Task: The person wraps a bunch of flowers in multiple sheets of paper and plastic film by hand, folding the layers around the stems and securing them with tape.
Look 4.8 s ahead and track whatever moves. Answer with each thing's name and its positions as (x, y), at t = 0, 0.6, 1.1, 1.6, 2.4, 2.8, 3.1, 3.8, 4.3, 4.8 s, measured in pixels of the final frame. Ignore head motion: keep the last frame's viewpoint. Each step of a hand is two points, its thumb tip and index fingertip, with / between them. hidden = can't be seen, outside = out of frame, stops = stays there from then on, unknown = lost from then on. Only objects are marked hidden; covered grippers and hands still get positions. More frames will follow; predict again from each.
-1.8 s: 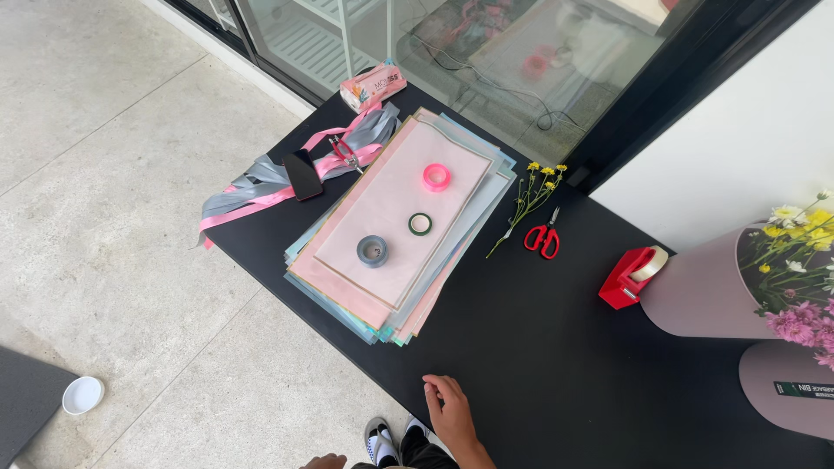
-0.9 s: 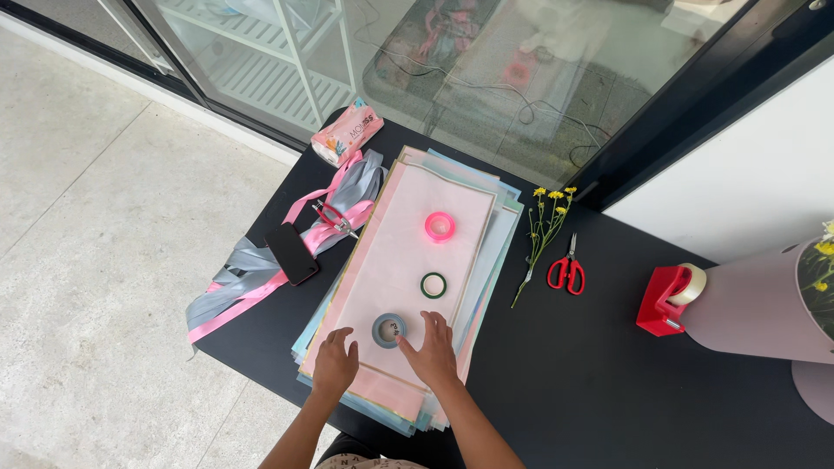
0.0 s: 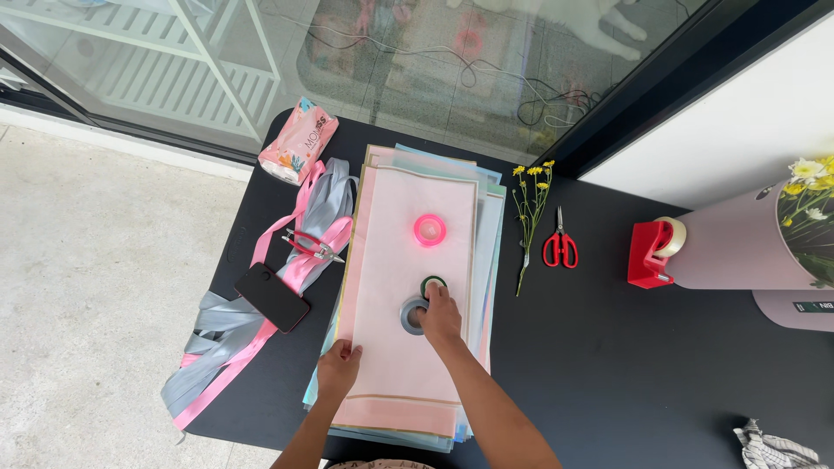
grey ribbon roll: (416, 315) (410, 267) (475, 300) (424, 319) stops
dark green tape roll: (434, 287) (424, 254) (499, 303) (439, 306) stops
pink ribbon roll: (429, 229) (427, 234) (509, 279) (449, 280) (444, 276) stops
translucent white gold-bordered sheet: (412, 284) (408, 286) (397, 302) (321, 318) (381, 330) (459, 352) (535, 382) (678, 406) (668, 418) (670, 403)
checkered cloth: (779, 449) (779, 449) (779, 449) (779, 449) (779, 449) (779, 449) (779, 449) (779, 449) (775, 454) outside
left hand: (358, 348)/(355, 354) (357, 349)/(352, 357) (337, 349)/(352, 335) (261, 377)/(282, 360) (298, 407)/(321, 400) (371, 413)/(395, 409) (458, 430)/(479, 427) (618, 456)/(620, 432) (618, 439)/(619, 435) (624, 447)/(615, 453)
right hand: (425, 313)/(429, 301) (415, 265)/(424, 242) (481, 299)/(497, 285) (434, 316)/(445, 286) (467, 351)/(481, 333) (495, 399)/(489, 415) (576, 423)/(572, 445) outside outside outside

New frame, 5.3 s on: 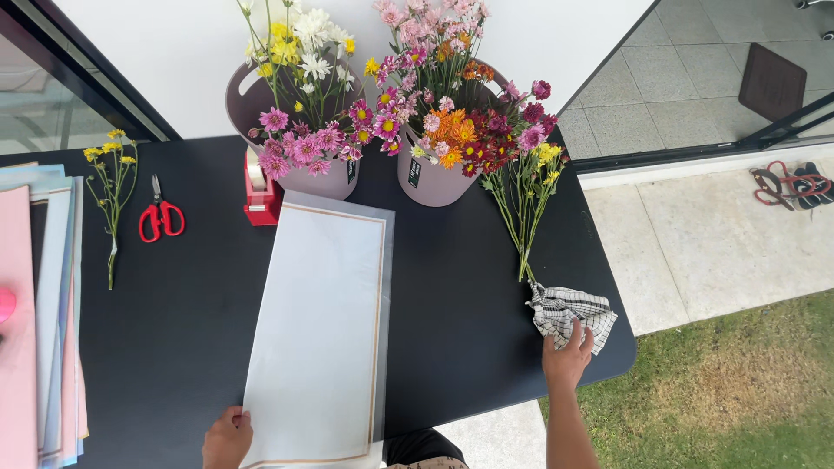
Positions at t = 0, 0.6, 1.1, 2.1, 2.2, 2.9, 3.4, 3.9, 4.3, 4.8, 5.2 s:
translucent white gold-bordered sheet: (322, 332) (342, 343) (353, 351) (360, 395) (357, 393) (323, 393) (321, 389) (328, 387) (350, 377) (339, 365) (344, 356)
left hand: (243, 415)/(245, 413) (273, 426)/(279, 425) (302, 433)/(304, 440) (310, 389)/(318, 390) (295, 391)/(302, 390) outside/(201, 468) outside outside outside outside outside
right hand: (551, 337)/(574, 320) (446, 353)/(455, 339) (418, 379)/(412, 375) (301, 450)/(300, 435) (322, 433)/(325, 410) (402, 371)/(425, 342) (390, 347)/(406, 321) (336, 420)/(359, 372) (350, 393)/(379, 354) (352, 391)/(369, 346) (354, 409)/(371, 365)

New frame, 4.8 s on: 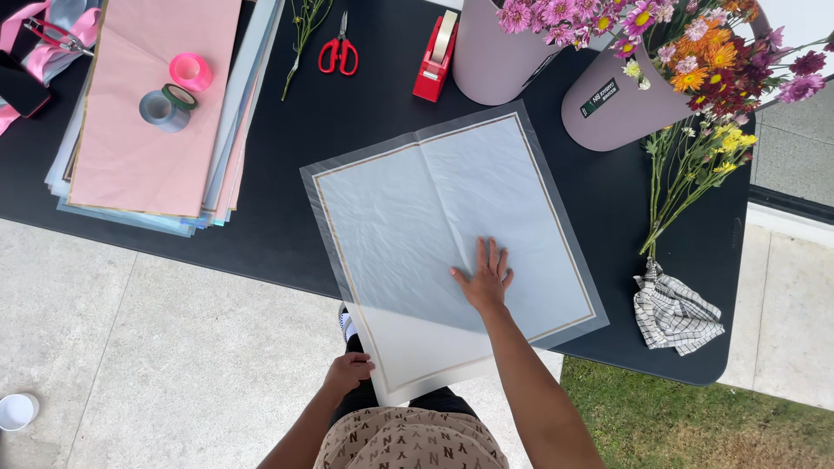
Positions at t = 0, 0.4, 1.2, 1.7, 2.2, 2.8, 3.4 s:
translucent white gold-bordered sheet: (446, 245) (454, 240) (456, 247) (456, 251) (460, 245) (446, 233) (428, 230)
left hand: (374, 364)/(370, 361) (375, 344)/(367, 339) (383, 322)/(376, 281) (366, 314)/(365, 277) (365, 308)/(358, 267) (368, 300)/(363, 259) (352, 291)/(356, 261)
right hand: (453, 269)/(482, 240) (450, 284)/(476, 256) (459, 311)/(482, 278) (461, 324)/(481, 288) (481, 332)/(488, 291) (478, 330)/(483, 289) (465, 333)/(480, 288)

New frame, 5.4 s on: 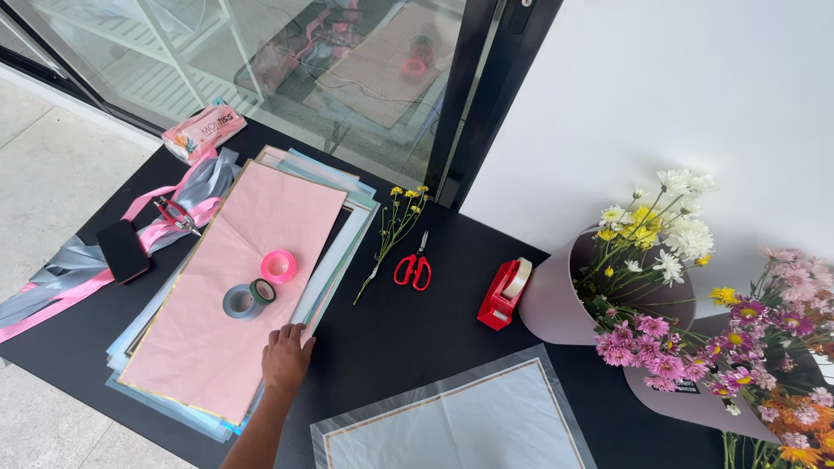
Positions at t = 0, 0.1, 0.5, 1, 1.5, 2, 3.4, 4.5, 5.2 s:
clear blue-edged film sheet: hidden hidden hidden hidden hidden hidden (343, 248) (361, 309) (456, 369)
pink-topped stack of wrapping sheets: (237, 289) (237, 289) (241, 288) (241, 286) (233, 291) (236, 289) (243, 297) (243, 305) (260, 280)
left hand: (312, 339)/(302, 327) (310, 336)/(296, 319) (302, 329)/(301, 326) (277, 321)/(274, 320) (266, 330)/(267, 327) (270, 325)/(268, 323) (296, 324)/(286, 313) (272, 324)/(269, 335) (307, 348)/(289, 327)

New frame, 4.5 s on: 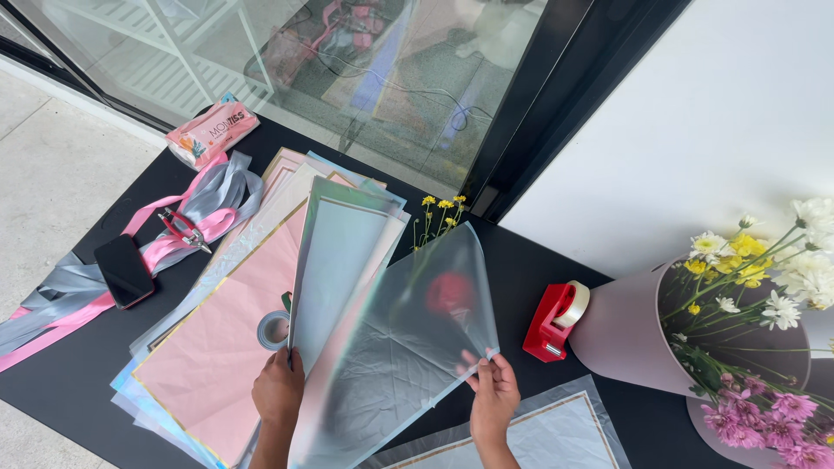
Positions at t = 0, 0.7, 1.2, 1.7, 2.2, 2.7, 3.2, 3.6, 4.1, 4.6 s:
clear blue-edged film sheet: (397, 345) (531, 444) outside outside outside outside outside outside outside outside
pink-topped stack of wrapping sheets: (258, 326) (275, 293) stops
left hand: (292, 354)/(288, 365) (339, 397)/(317, 369) outside/(438, 429) outside outside outside outside/(390, 468) outside outside outside
right hand: (485, 361)/(486, 349) outside outside outside outside outside outside outside stops

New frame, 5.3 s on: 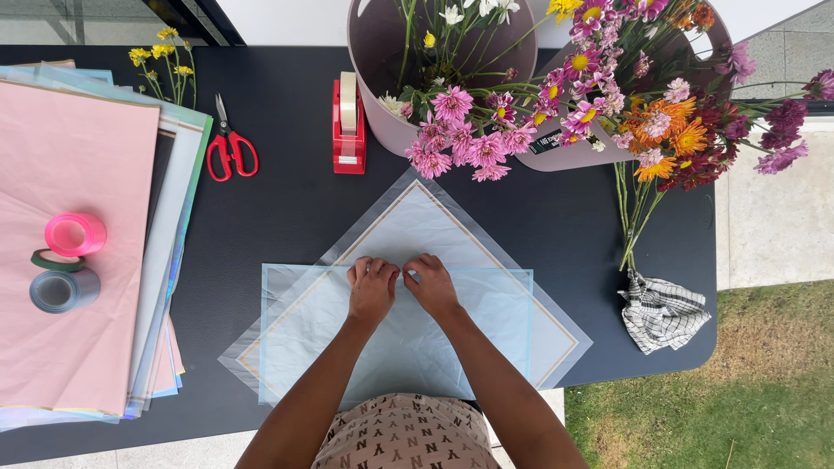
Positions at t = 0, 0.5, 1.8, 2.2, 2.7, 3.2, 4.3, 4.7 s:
clear blue-edged film sheet: (396, 335) (397, 333) (396, 331) (396, 327) (394, 328) (401, 325) (410, 294) (410, 292)
left hand: (393, 275)/(396, 273) (395, 274)/(394, 276) (388, 268)/(385, 261) (381, 305)/(373, 280) (388, 313)/(371, 279) (381, 327)/(360, 287) (387, 378)/(371, 345) (386, 379)/(371, 345)
right hand: (405, 274)/(404, 271) (407, 275)/(405, 280) (419, 290)/(421, 272) (422, 294)/(432, 273) (434, 332)/(453, 302) (440, 331)/(462, 301) (451, 298)/(470, 268) (449, 296)/(470, 265)

